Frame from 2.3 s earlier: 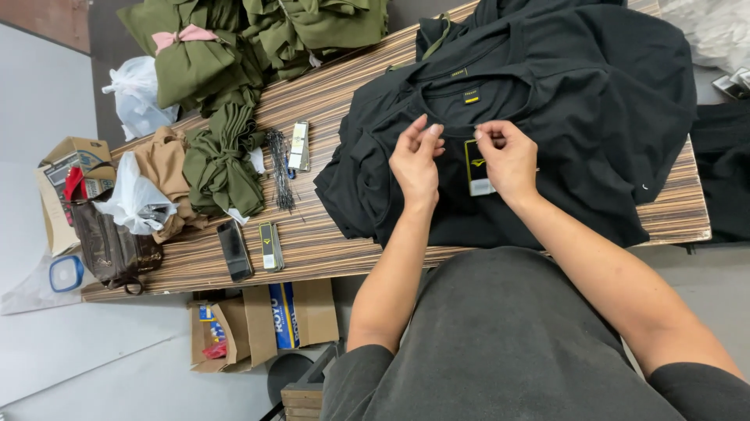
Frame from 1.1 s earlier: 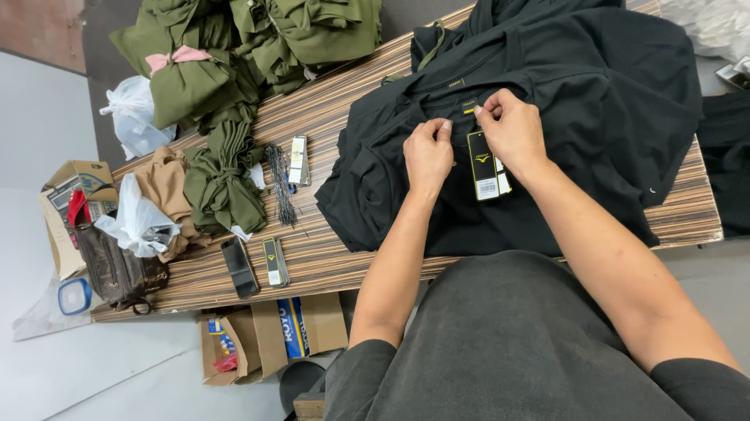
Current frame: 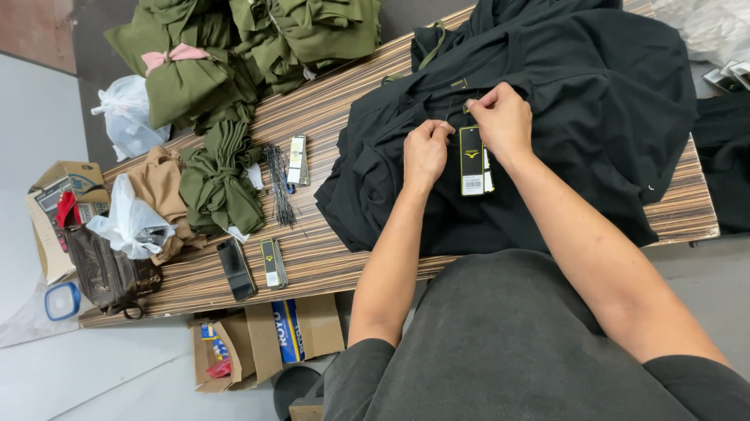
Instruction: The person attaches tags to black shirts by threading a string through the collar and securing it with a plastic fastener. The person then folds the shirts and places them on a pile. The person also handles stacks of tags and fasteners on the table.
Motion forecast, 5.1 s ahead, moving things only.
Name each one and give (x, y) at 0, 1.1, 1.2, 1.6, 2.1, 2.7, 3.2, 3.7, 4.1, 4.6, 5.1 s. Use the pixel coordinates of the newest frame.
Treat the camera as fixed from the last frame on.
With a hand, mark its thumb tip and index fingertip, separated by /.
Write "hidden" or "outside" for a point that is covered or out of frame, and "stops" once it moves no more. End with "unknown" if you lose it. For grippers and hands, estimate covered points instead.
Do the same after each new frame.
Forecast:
black and yellow hang tag with string: (472, 160) (472, 164) (473, 165) (473, 163) (469, 153) (478, 168) stops
left hand: (443, 125)/(452, 128) (447, 135)/(456, 142) (448, 131)/(456, 135) (439, 117)/(440, 116) (420, 103)/(422, 103) (450, 115)/(447, 123) (458, 133)/(453, 140) (439, 137)/(443, 137) (450, 123)/(443, 121) (453, 120)/(445, 118) (454, 119)/(453, 120)

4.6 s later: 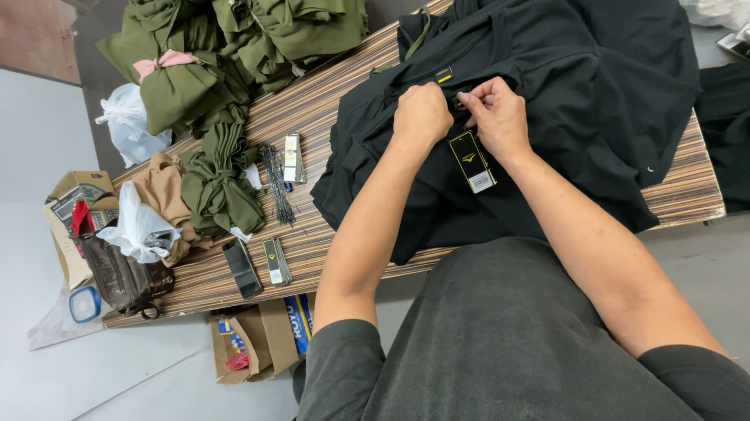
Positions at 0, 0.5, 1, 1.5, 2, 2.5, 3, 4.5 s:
left hand: (443, 110)/(434, 108) (442, 109)/(442, 110) (459, 122)/(448, 110) (472, 84)/(470, 87) (477, 85)/(476, 96) (473, 93)/(469, 97) (472, 98)/(471, 97) (365, 211)/(362, 207)
right hand: (461, 93)/(471, 102) (462, 97)/(468, 100) (464, 105)/(469, 105) (465, 108)/(470, 107) (463, 107)/(471, 114) (462, 108)/(472, 117) (469, 115)/(473, 116) (602, 167)/(650, 156)

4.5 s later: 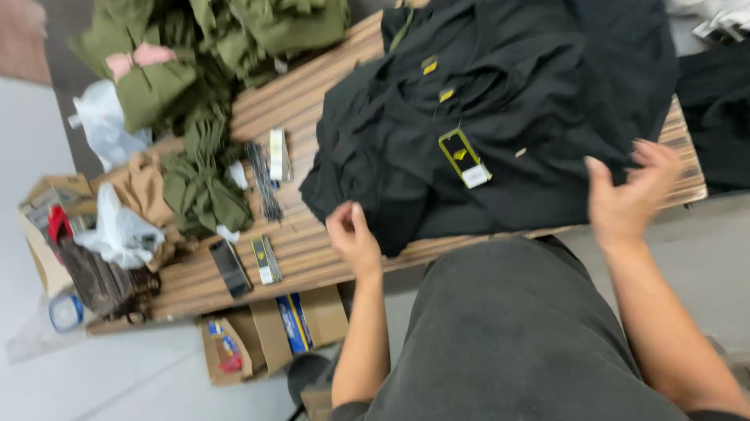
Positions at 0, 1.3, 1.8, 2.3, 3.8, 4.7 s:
black T-shirt: (492, 152) (704, 407) outside outside (748, 126) (748, 126)
pile of black T-shirts: (457, 35) (457, 35) (457, 35) (457, 35) (477, 117) (467, 128)
black T-shirt: hidden (447, 118) (447, 118) (447, 118) (480, 120) (471, 138)
left hand: (355, 208)/(352, 205) (467, 355)/(459, 315) outside outside (384, 273)/(386, 268) (345, 227)/(323, 227)

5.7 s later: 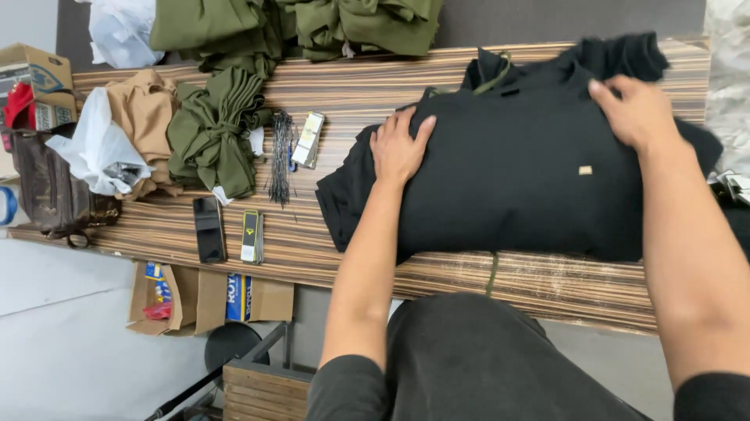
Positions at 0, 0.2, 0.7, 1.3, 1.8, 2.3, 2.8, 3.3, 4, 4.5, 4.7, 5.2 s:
pile of black T-shirts: (516, 170) (515, 206) (513, 191) stops
black T-shirt: (521, 175) (521, 212) (513, 208) (520, 223) (528, 230) (515, 225) stops
thick stack of white tags: (308, 139) (308, 139) (308, 139) (308, 139) (308, 139) (308, 139) (308, 139) (308, 139) (309, 132) (323, 163) (362, 216) (358, 233)
left hand: (430, 121)/(416, 109) (435, 148)/(423, 126) (371, 237)/(352, 231) (363, 301)/(364, 298) (434, 199)/(417, 174) (431, 200)/(412, 169) (287, 202)/(282, 204) (283, 173)/(279, 177) (322, 149)/(295, 131) (328, 184)/(320, 170) (368, 240)/(359, 212) (358, 250)/(348, 227)
right hand: (593, 85)/(603, 89) (609, 142)/(621, 146) (582, 244)/(616, 221) (663, 300)/(676, 293) (504, 223)/(521, 191) (496, 209)/(508, 187) (497, 211)/(514, 188) (492, 215)/(509, 190) (494, 214)/(508, 192) (419, 236)/(433, 211) (359, 227)/(367, 191) (363, 243)/(359, 215)

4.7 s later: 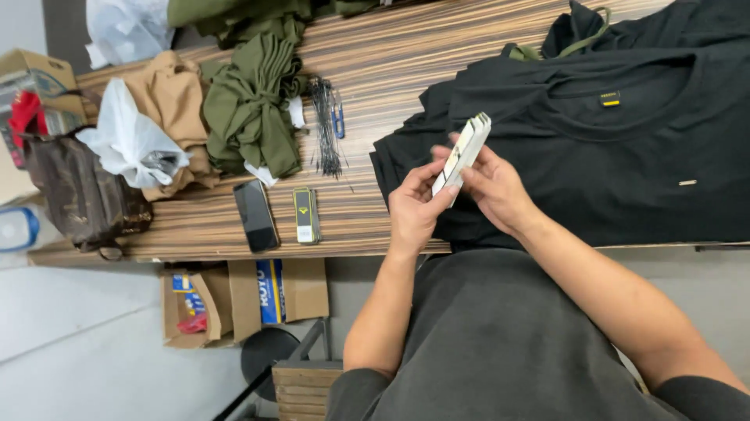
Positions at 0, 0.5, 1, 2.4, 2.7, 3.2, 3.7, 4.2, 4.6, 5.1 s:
thick stack of white tags: (462, 158) (462, 176) (472, 179) (487, 178) (491, 178) (491, 176) (483, 175) (457, 165) (406, 156) (368, 107)
small bunch of white tags: hidden hidden hidden hidden hidden hidden hidden (420, 203) (366, 206) (327, 220)
left hand: (462, 189)/(443, 163) (456, 199)/(437, 179) (458, 201)/(444, 190) (450, 212)/(448, 210) (455, 209)/(449, 205) (454, 202)/(447, 197) (449, 201)/(445, 199) (409, 219)/(407, 221) (364, 225)/(363, 222) (321, 248)/(316, 247)
right hand: (460, 171)/(455, 135) (465, 188)/(450, 162) (475, 194)/(460, 153) (489, 172)/(487, 157) (489, 172)/(491, 157) (487, 169)/(494, 154) (477, 171)/(486, 155) (461, 155)/(454, 150) (406, 146)/(394, 143) (361, 105)/(366, 87)

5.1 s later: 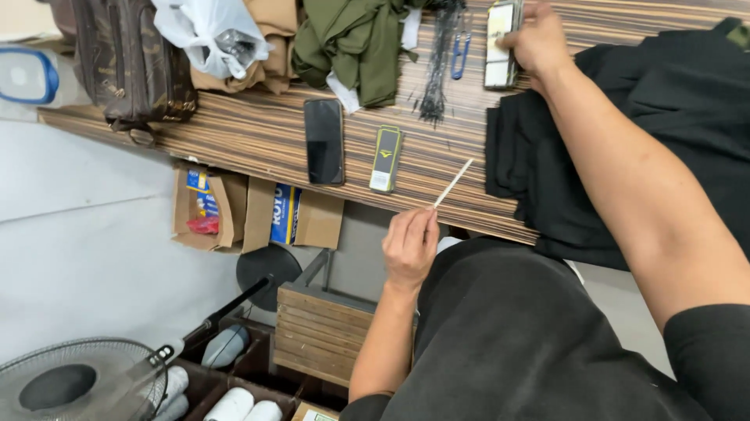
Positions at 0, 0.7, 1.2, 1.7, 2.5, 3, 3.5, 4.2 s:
small bunch of white tags: (452, 184) (489, 156) (495, 176) (480, 183) (483, 184) (473, 178) (446, 168) (449, 178)
left hand: (435, 214)/(431, 211) (486, 193)/(485, 189) (487, 195)/(473, 190) (471, 192)/(468, 194) (469, 193)/(468, 191) (469, 187)/(468, 183) (433, 176)/(431, 168) (456, 156)/(454, 154)
right hand: (496, 40)/(512, 16) (502, 159)/(494, 125) (496, 168)/(494, 153) (481, 181)/(485, 173) (487, 178)/(496, 186) (483, 170)/(475, 174) (504, 165)/(514, 143) (471, 176)/(485, 146)

